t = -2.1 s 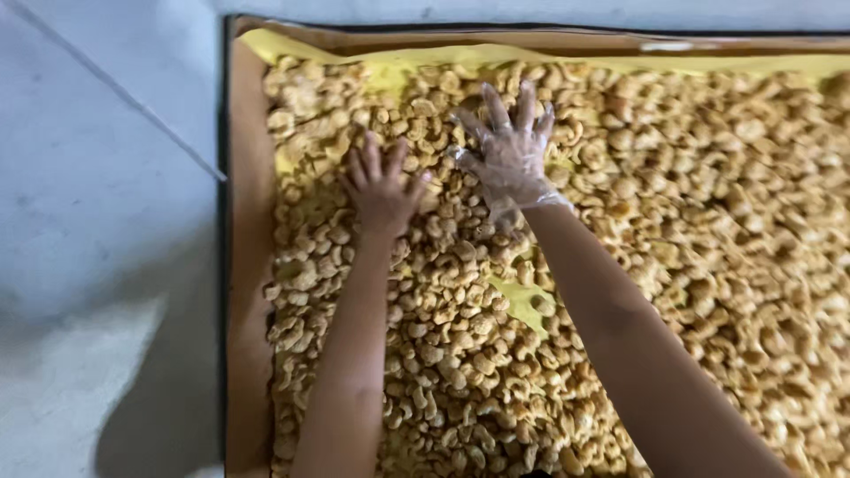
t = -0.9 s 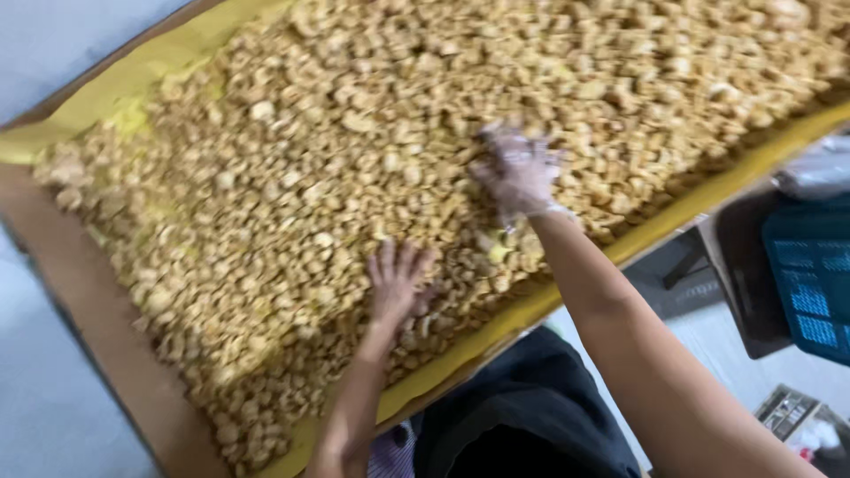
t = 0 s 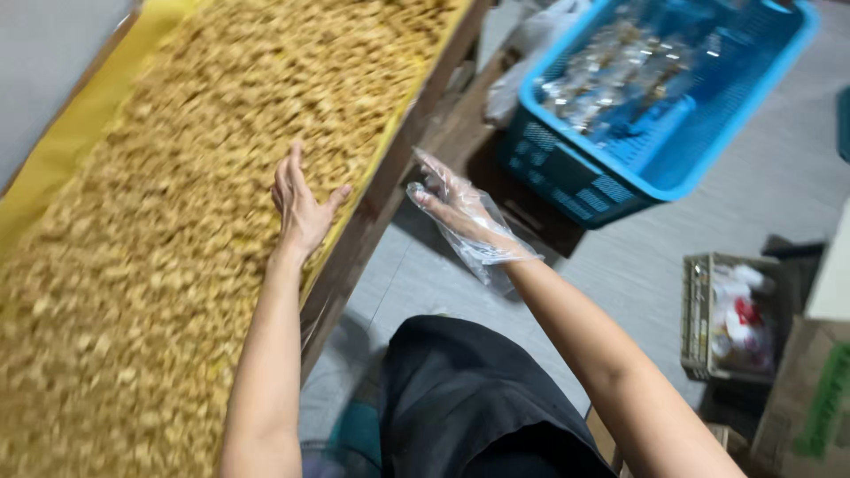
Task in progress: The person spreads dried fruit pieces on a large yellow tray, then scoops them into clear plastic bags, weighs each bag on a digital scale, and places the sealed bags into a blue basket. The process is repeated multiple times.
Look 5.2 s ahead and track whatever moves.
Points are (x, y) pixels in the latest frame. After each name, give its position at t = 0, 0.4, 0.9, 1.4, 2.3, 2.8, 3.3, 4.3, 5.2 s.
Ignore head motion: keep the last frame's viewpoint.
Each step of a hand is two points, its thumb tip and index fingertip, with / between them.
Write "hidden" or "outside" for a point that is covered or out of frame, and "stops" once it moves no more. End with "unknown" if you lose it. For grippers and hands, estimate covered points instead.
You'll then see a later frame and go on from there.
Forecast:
left hand: (316, 175)/(294, 164) (559, 122)/(548, 61) (756, 298)/(746, 301) outside outside outside outside outside/(580, 4) (572, 15)/(575, 21)
right hand: (416, 196)/(417, 162) (627, 174)/(637, 149) outside outside outside outside outside outside outside

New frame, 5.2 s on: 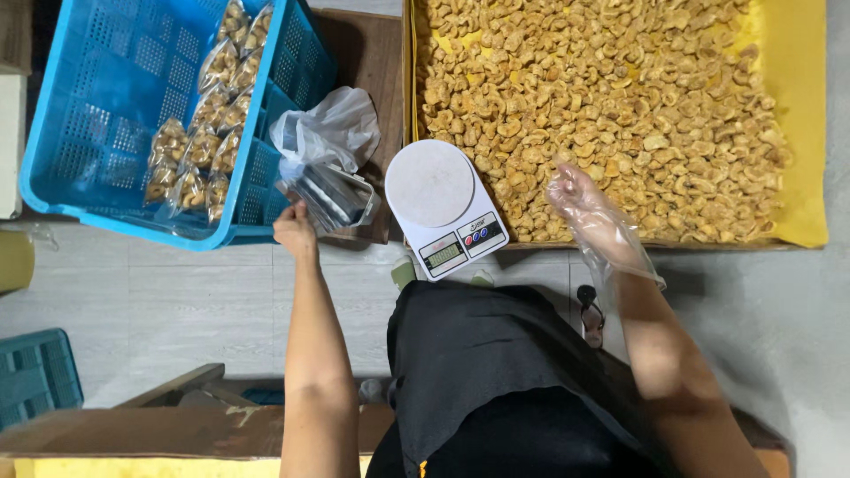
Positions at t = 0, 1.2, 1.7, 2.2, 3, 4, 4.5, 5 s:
clear plastic zip pouch: (323, 199) (442, 132) (359, 115) (341, 151) (388, 197) (404, 461) outside outside
left hand: (302, 201)/(300, 208) (412, 188)/(414, 159) (411, 182)/(395, 135) (406, 210)/(328, 176) (314, 228)/(318, 229) outside outside outside
right hand: (552, 191)/(562, 164) (418, 176)/(414, 168) (412, 138)/(401, 127) (415, 185)/(398, 158) (461, 186)/(450, 182) (400, 406)/(385, 412) outside outside

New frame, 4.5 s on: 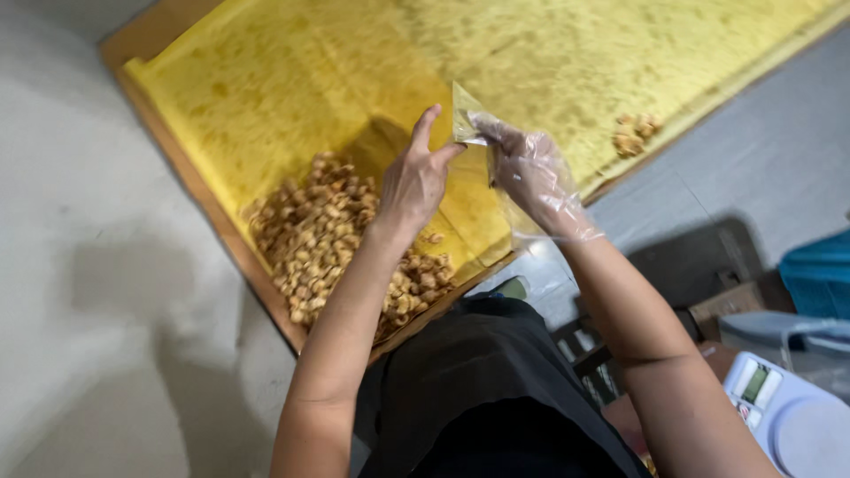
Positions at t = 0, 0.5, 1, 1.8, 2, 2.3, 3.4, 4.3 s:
clear plastic zip pouch: (473, 129) (261, 205) (237, 246) (255, 258) (264, 261) (290, 261) (314, 225) (280, 251)
small pile of dried fruit pieces: (332, 250) (332, 250) (340, 262) (353, 249) (351, 246) (323, 253) (333, 251) (341, 242)
left hand: (439, 155)/(459, 142) (255, 240)/(246, 195) (232, 289)/(202, 249) (249, 291)/(226, 252) (259, 294)/(233, 255) (296, 274)/(268, 247) (328, 243)/(295, 216) (288, 267)/(252, 246)
right hand: (489, 144)/(476, 130) (311, 194)/(294, 151) (312, 261)/(297, 216) (357, 302)/(331, 276) (352, 297)/(329, 273) (318, 217)/(323, 218) (427, 205)/(385, 195) (366, 312)/(345, 285)

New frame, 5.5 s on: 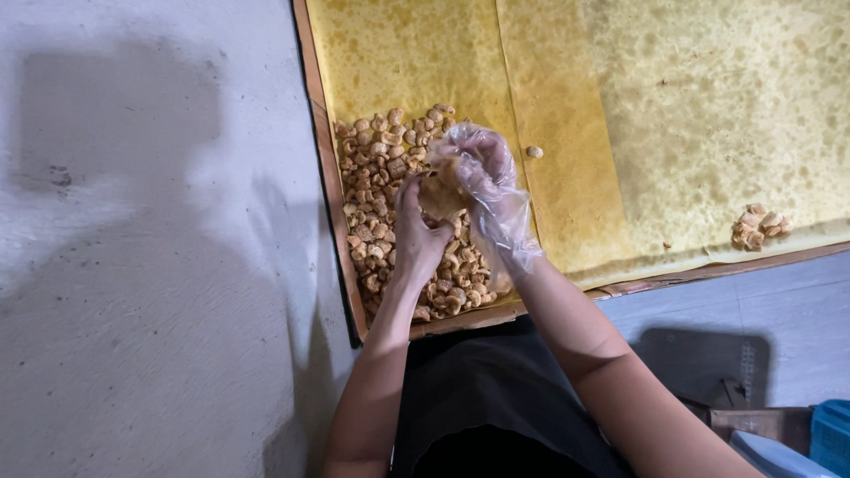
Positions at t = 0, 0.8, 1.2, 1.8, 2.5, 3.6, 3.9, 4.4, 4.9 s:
clear plastic zip pouch: (441, 193) (402, 208) (384, 214) (408, 226) (437, 210) (430, 213) (444, 210) (429, 223) (489, 236)
small pile of dried fruit pieces: (405, 212) (433, 214) (423, 210) (414, 201) (399, 194) (426, 186) (426, 186) (425, 201) (427, 196)
left hand: (452, 223)/(417, 173) (394, 234)/(382, 191) (374, 238)/(360, 188) (409, 258)/(392, 207) (457, 234)/(412, 189) (430, 222)/(417, 188) (435, 229)/(431, 187) (420, 239)/(412, 198) (474, 249)/(475, 211)
right hand: (459, 167)/(466, 144) (520, 254)/(510, 270) (423, 276)/(438, 222) (497, 147)/(449, 155) (485, 171)/(477, 153) (465, 228)/(431, 190) (560, 148)/(529, 123) (508, 240)/(532, 224) (534, 249)/(529, 223)

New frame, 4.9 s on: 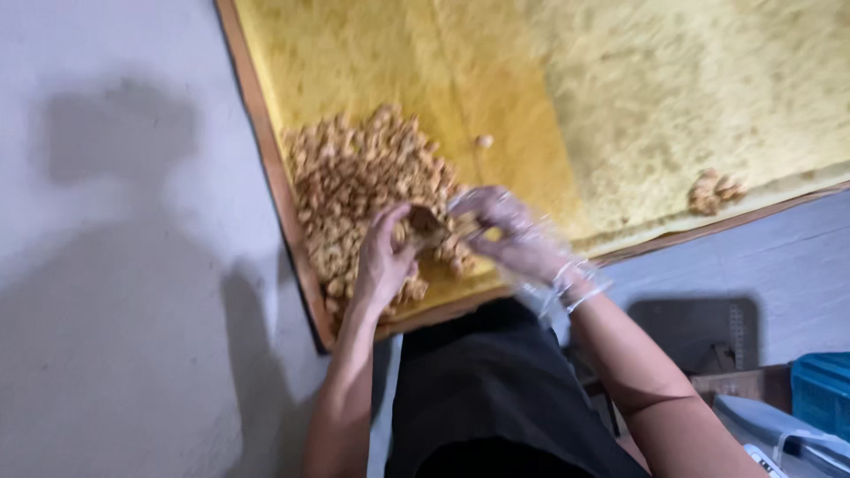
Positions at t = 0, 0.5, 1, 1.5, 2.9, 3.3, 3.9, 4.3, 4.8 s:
clear plastic zip pouch: (425, 228) (483, 221) (779, 390) outside outside outside outside outside outside
left hand: (412, 243)/(408, 205) (465, 232)/(479, 194) (755, 378)/(800, 374) outside outside outside outside outside outside
right hand: (463, 238)/(454, 212) (616, 214)/(613, 199) (697, 411)/(707, 400) outside outside outside outside outside outside

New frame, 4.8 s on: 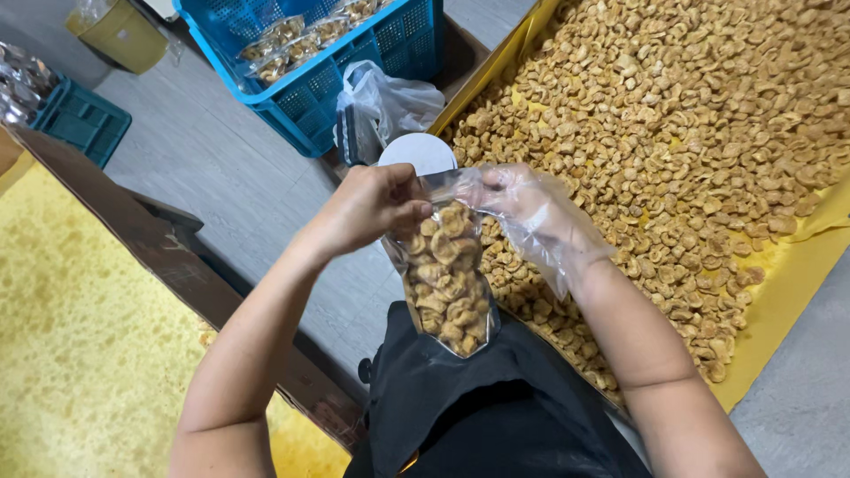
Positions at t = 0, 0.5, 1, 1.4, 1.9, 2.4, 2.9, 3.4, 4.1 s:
clear plastic zip pouch: (445, 268) (429, 273) (433, 272) (402, 271) outside (330, 30) (310, 12) stops
clear plastic zip pouch: hidden hidden hidden hidden hidden hidden hidden (366, 166) (328, 186)
left hand: (431, 209)/(419, 205) (438, 201)/(428, 189) (389, 225)/(376, 221) (372, 213)/(385, 208) outside (321, 22)/(328, 14) (315, 10)/(320, 16) (358, 164)/(356, 160) (324, 206)/(325, 206)
right hand: (460, 198)/(457, 193) (439, 198)/(430, 193) (469, 185)/(462, 185) (410, 207)/(414, 209) (357, 43)/(360, 36) (380, 73)/(386, 68) (378, 63)/(383, 65) (378, 96)/(380, 95) (320, 191)/(320, 182)

